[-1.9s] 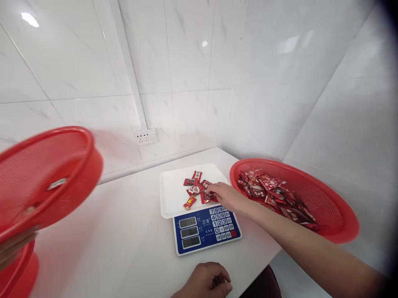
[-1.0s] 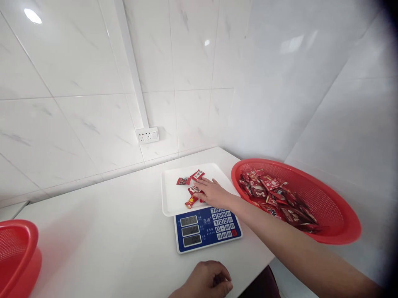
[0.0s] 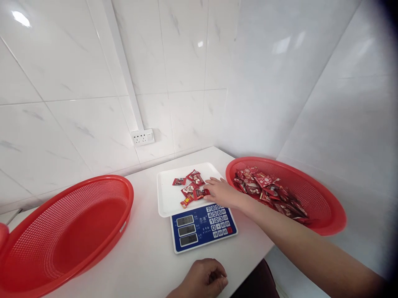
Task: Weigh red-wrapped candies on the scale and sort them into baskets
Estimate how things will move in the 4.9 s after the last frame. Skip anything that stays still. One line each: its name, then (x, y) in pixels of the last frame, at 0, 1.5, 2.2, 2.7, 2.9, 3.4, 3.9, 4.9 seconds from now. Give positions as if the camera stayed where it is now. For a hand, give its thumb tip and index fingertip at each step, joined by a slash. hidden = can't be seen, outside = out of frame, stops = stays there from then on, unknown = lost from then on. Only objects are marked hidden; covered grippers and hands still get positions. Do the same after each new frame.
red and yellow candy: (187, 201) (187, 201) (187, 201) (187, 201) (187, 201) (187, 201) (193, 194) hidden
left hand: (225, 282)/(229, 281) (228, 280)/(226, 280) (226, 280)/(227, 281) (199, 209)/(202, 204) (201, 202)/(199, 191) (193, 207)/(187, 180) (198, 194)/(192, 175) (194, 197)/(191, 190)
right hand: (203, 197)/(202, 190) (259, 208)/(258, 206) (261, 205)/(253, 205) (252, 212)/(245, 198) stops

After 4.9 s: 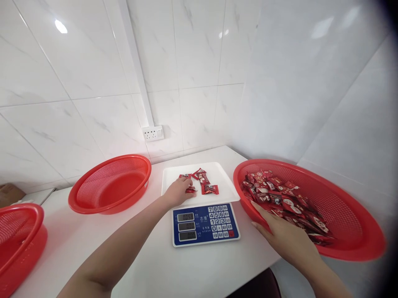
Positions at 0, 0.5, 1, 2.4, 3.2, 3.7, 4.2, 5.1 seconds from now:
red candy with white patterned label: (188, 187) (185, 177) (186, 178) (129, 182) hidden hidden hidden hidden
red candy with black label: (210, 189) (210, 189) (210, 189) (210, 189) (210, 186) (206, 176) (202, 190) (196, 233)
pair of red candies with white print: (201, 175) (201, 175) (201, 175) (201, 175) (200, 173) (206, 181) (213, 191) (211, 245)
left hand: (196, 195)/(194, 188) (188, 180)/(188, 173) (187, 181)/(185, 178) (131, 171)/(128, 169) (212, 192)/(210, 187) (207, 176)/(205, 172) (211, 195)/(204, 184) (205, 247)/(198, 197)
right hand: (256, 219)/(253, 203) (257, 219)/(251, 203) (256, 219)/(252, 204) (256, 219)/(252, 204) (259, 218)/(252, 202) (258, 218)/(252, 203) (253, 214)/(251, 198) (206, 233)/(202, 234)

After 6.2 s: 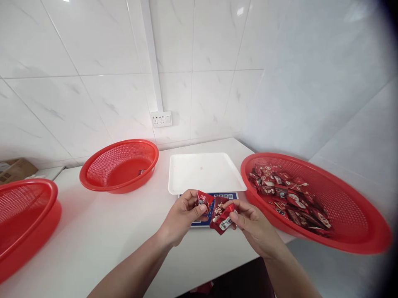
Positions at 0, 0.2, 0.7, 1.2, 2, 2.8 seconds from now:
red candy with black label: (205, 204) (206, 203) (204, 204) (204, 205) (204, 208) (202, 213)
pair of red candies with white print: (223, 217) (221, 217) (220, 217) (220, 219) (216, 225) (216, 222)
left hand: (207, 204)/(207, 200) (209, 204)/(213, 199) (204, 198)/(213, 199) (205, 199)/(212, 203) (215, 208)/(213, 208) (224, 229)/(213, 208)
right hand: (229, 212)/(224, 208) (225, 213)/(221, 209) (224, 213)/(219, 209) (223, 215)/(218, 210) (223, 221)/(214, 206) (218, 212)/(213, 205)

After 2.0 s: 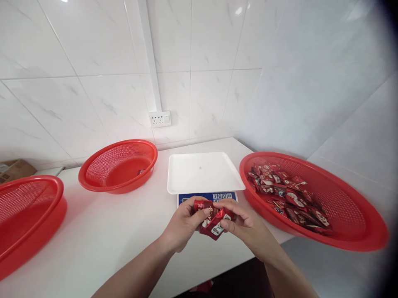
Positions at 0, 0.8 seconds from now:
left hand: (213, 207)/(211, 207) (222, 228)/(211, 207)
right hand: (220, 219)/(212, 205) (216, 210)/(211, 204)

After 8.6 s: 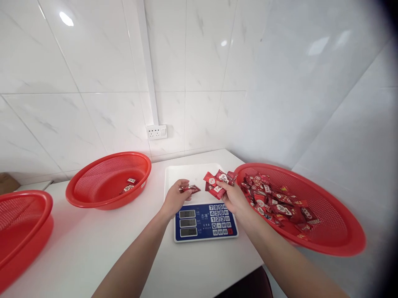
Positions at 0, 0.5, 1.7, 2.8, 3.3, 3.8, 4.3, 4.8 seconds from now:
dark red candy packet: (190, 190) (195, 196) stops
red candy with round white logo: (211, 180) (203, 186) hidden (200, 182) stops
red candy with large white emblem: (222, 177) (214, 180) (210, 193) (216, 203) (198, 205) (176, 193) (173, 190) (180, 187)
bunch of long red candy packets: (218, 188) (215, 196) (214, 211) (219, 229) (217, 250) (217, 252) (217, 254) (223, 237)
left hand: (193, 189)/(191, 182) (194, 187)/(194, 182) (206, 187)/(202, 190) (209, 194)/(210, 194) (194, 194)/(194, 201) (174, 186)/(174, 185) (203, 206)/(201, 191) (210, 209)/(210, 196)
right hand: (215, 181)/(219, 176) (209, 186)/(210, 181) (206, 197)/(201, 191) (209, 216)/(204, 209) (205, 235)/(198, 227) (207, 235)/(201, 229) (206, 236)/(201, 230) (219, 218)/(214, 214)

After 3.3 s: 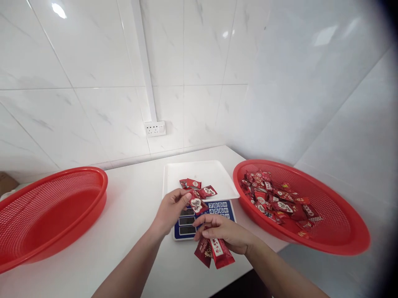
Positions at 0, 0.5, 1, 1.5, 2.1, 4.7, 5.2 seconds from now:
red candy with large white emblem: (197, 204) (174, 191) (172, 188) (178, 185) stops
bunch of long red candy packets: (215, 250) (215, 252) (215, 253) (221, 236) (201, 236) (192, 247) (181, 250)
left hand: (192, 193)/(192, 200) (172, 184)/(172, 183) (202, 205)/(200, 189) (208, 208)/(208, 194) (206, 237)/(200, 216) (198, 237)/(202, 224) (186, 239)/(192, 226)
right hand: (203, 235)/(196, 226) (205, 235)/(199, 228) (204, 236)/(199, 229) (217, 218)/(212, 213) (208, 222)/(200, 212) unknown

